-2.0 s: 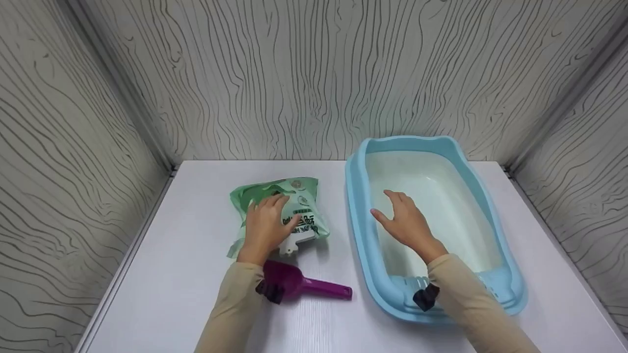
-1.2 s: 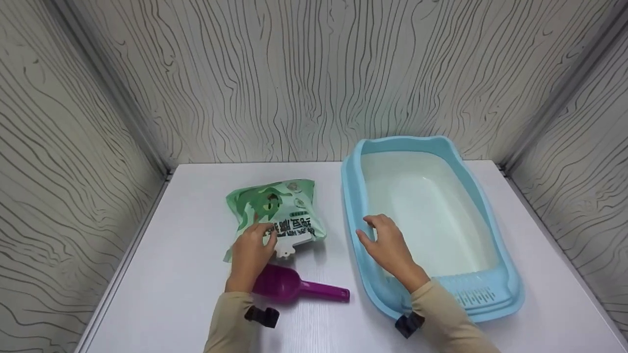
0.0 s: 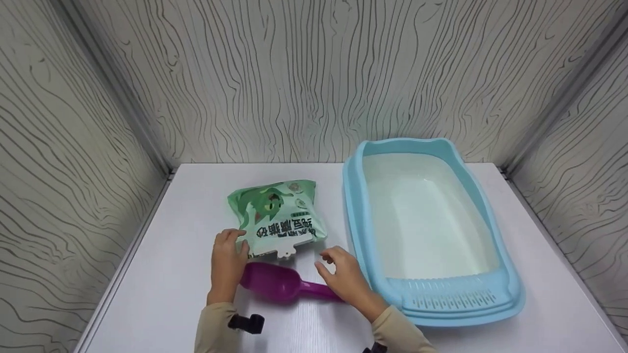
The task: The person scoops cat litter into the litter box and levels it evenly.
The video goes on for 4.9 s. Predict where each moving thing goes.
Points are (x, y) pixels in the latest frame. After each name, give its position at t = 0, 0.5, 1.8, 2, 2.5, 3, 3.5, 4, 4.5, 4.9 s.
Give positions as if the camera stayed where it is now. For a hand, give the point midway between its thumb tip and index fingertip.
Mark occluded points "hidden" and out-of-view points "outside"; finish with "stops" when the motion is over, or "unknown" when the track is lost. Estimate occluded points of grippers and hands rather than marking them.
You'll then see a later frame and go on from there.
left hand: (253, 245) (244, 252) (243, 262) stops
right hand: (325, 267) (321, 273) (306, 266) (302, 264) (298, 262) (298, 263) (299, 264) (300, 261) (301, 261) (304, 265)

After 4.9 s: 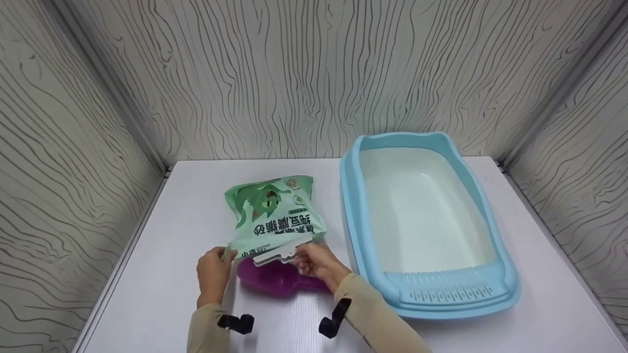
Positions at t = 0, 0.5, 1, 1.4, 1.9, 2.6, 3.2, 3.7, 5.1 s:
white bag clip: (285, 251) (286, 254) (289, 259) (289, 267) (292, 279) (293, 301) (293, 312) stops
right hand: (302, 262) (304, 262) (304, 269) (306, 279) (307, 291) (308, 314) (307, 327) (309, 326) (310, 307)

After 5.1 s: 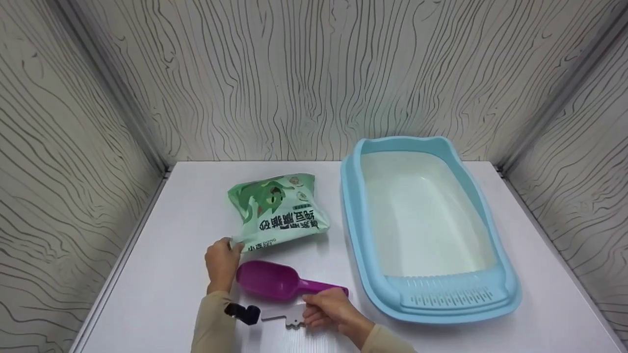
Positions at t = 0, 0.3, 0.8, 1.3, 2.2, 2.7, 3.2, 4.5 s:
left hand: (246, 252) (251, 252) (251, 247) (262, 235) (291, 234) (295, 244) stops
right hand: (310, 311) (309, 285) (311, 265) (312, 266) (311, 261) (305, 255) (301, 252) (304, 259)

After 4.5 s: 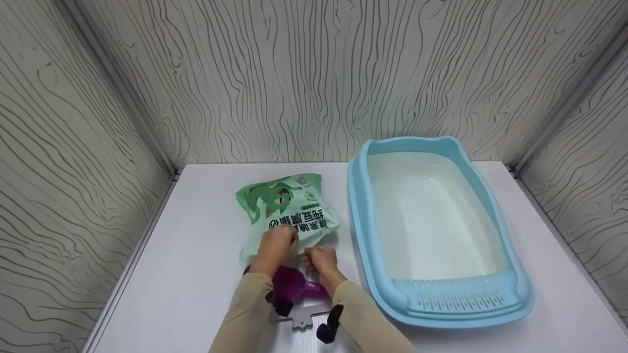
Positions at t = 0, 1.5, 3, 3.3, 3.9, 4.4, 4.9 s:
purple plastic scoop: (294, 284) (294, 284) (294, 284) (294, 288) (294, 290) (295, 292) (304, 295)
left hand: (301, 249) (297, 228) (284, 242) stops
right hand: (311, 261) (318, 278) (326, 291) (322, 295) (327, 309) (330, 313) (343, 324)

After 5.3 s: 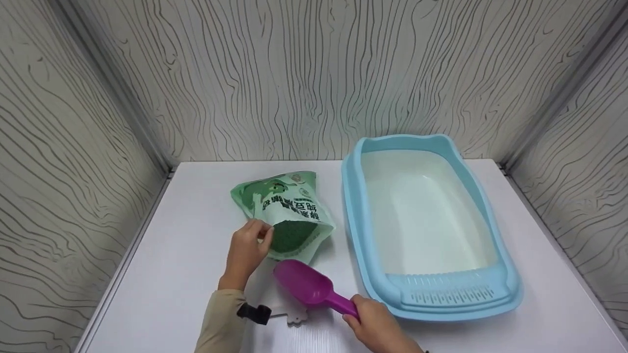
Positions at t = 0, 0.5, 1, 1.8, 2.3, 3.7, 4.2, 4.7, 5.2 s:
purple plastic scoop: (314, 289) (327, 278) (323, 278) (319, 276) (315, 273) (302, 260) stops
right hand: (353, 323) (366, 317) (359, 315) (346, 304) (339, 299) (322, 287) (323, 287) (328, 295) (329, 296)

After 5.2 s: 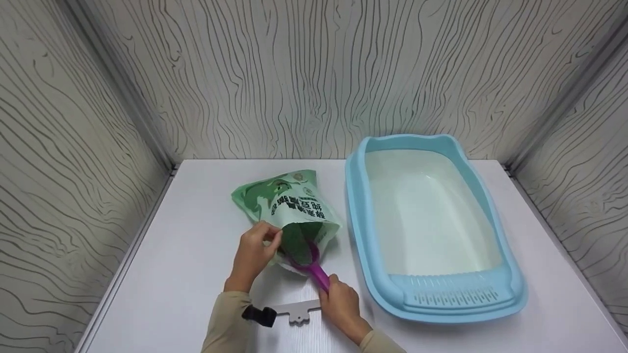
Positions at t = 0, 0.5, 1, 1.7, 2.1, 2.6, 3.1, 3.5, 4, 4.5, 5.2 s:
purple plastic scoop: (308, 260) (310, 256) (310, 257) (310, 261) (315, 266) (319, 268) (325, 270) (329, 269) (334, 266) (339, 260) (347, 249)
right hand: (332, 296) (336, 295) (336, 297) (339, 304) (346, 309) (353, 311) (362, 313) (368, 313) (374, 309) (381, 304) (389, 291)

